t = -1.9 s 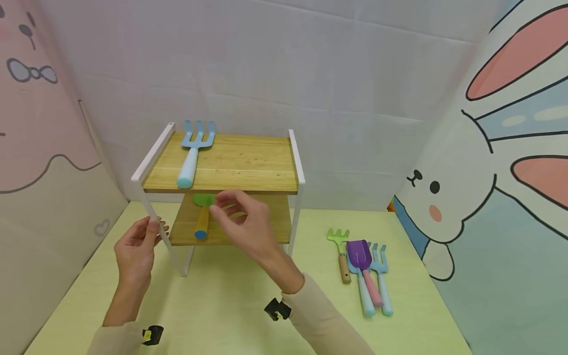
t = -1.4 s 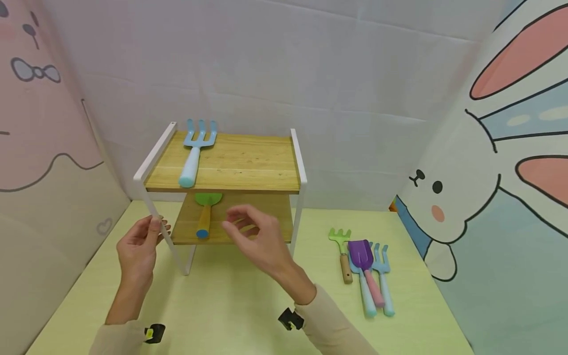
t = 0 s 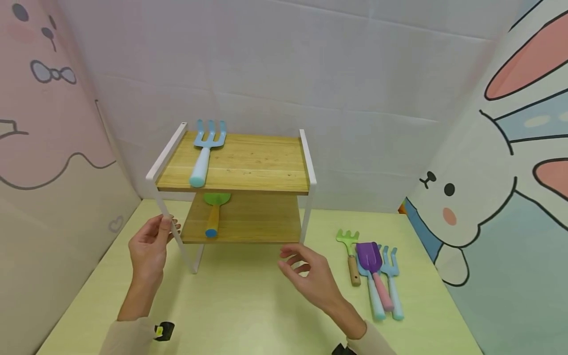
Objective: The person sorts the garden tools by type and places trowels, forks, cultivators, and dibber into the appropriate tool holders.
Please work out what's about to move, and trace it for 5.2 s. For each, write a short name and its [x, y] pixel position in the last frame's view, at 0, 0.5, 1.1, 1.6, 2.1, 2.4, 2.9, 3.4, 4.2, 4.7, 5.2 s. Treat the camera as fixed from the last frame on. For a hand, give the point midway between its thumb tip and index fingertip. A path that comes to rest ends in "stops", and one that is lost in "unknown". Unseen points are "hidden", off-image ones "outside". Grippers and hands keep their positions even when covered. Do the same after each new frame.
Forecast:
right hand: [277, 257] [298, 265] [329, 268] [349, 270] [366, 272] [375, 274] [379, 281] [378, 285] [372, 283] [370, 284] [367, 281]

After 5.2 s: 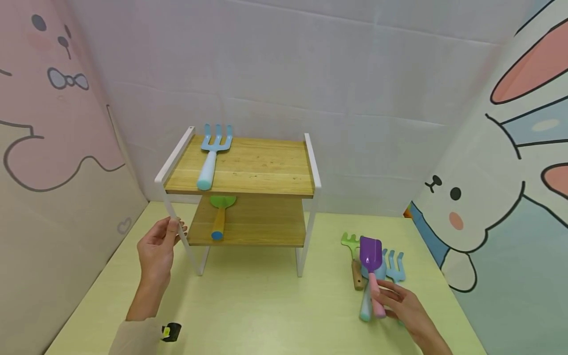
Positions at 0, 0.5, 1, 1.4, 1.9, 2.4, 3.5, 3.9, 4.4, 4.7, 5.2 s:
purple trowel with pink handle: [372, 274] [365, 275] [358, 276] [348, 279] [329, 285] [312, 284] [283, 254] [274, 245] [268, 236] [265, 230] [262, 225]
right hand: [372, 286] [366, 286] [361, 289] [352, 293] [333, 300] [317, 300] [286, 270] [276, 258] [268, 247] [264, 240] [258, 234]

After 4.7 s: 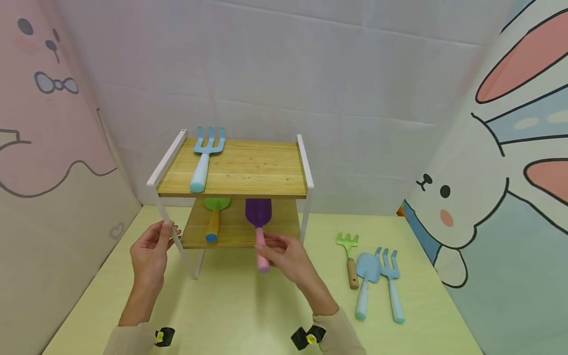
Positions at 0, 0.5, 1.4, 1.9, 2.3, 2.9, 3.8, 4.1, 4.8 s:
purple trowel with pink handle: [259, 231] [256, 226] [247, 221] [247, 216] stops
right hand: [259, 241] [253, 236] [243, 229] [242, 225] [242, 221] [243, 219] [252, 223] [255, 228] [262, 246]

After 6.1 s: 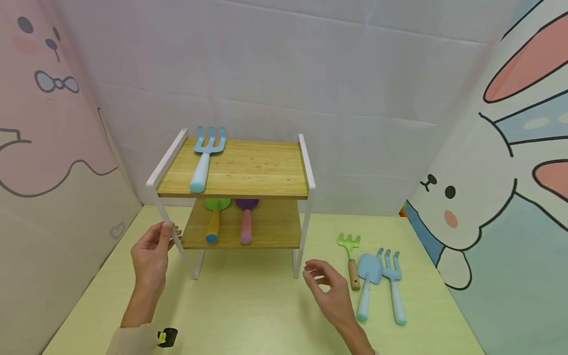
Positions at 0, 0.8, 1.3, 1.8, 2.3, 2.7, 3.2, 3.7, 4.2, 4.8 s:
light blue trowel: [367, 284] [367, 284] [367, 284] [367, 284] [368, 285] [369, 285] [368, 286] [364, 284] [358, 284] [351, 282]
right hand: [303, 269] [333, 276] [352, 283] [364, 294] [363, 297] [365, 297] [366, 296] [363, 296] [358, 299] [352, 299]

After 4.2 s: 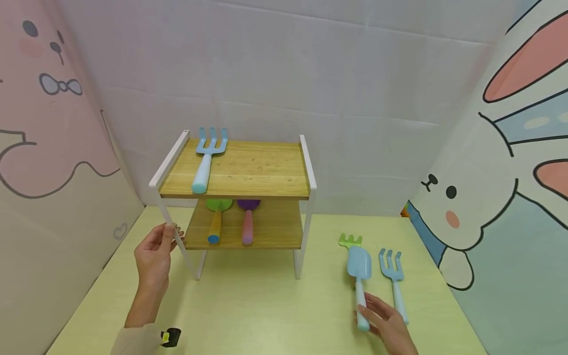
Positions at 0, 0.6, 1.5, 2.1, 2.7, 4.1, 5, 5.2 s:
light blue trowel: [359, 284] [353, 282] [335, 283] [318, 282] [296, 275] [276, 244] [274, 226] [273, 225]
right hand: [359, 299] [353, 299] [337, 303] [322, 304] [300, 296] [276, 261] [269, 239] [268, 237]

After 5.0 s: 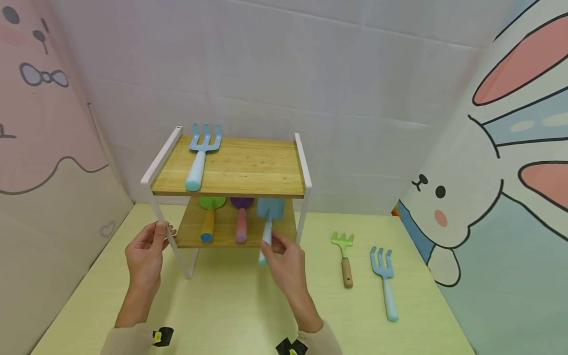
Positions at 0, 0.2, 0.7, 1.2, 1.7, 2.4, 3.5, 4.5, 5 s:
light blue trowel: [269, 224] [268, 223] [268, 221] [267, 219] [269, 216] stops
right hand: [263, 238] [262, 235] [261, 233] [261, 231] [266, 231] [269, 225] [263, 218] [267, 240] [280, 247]

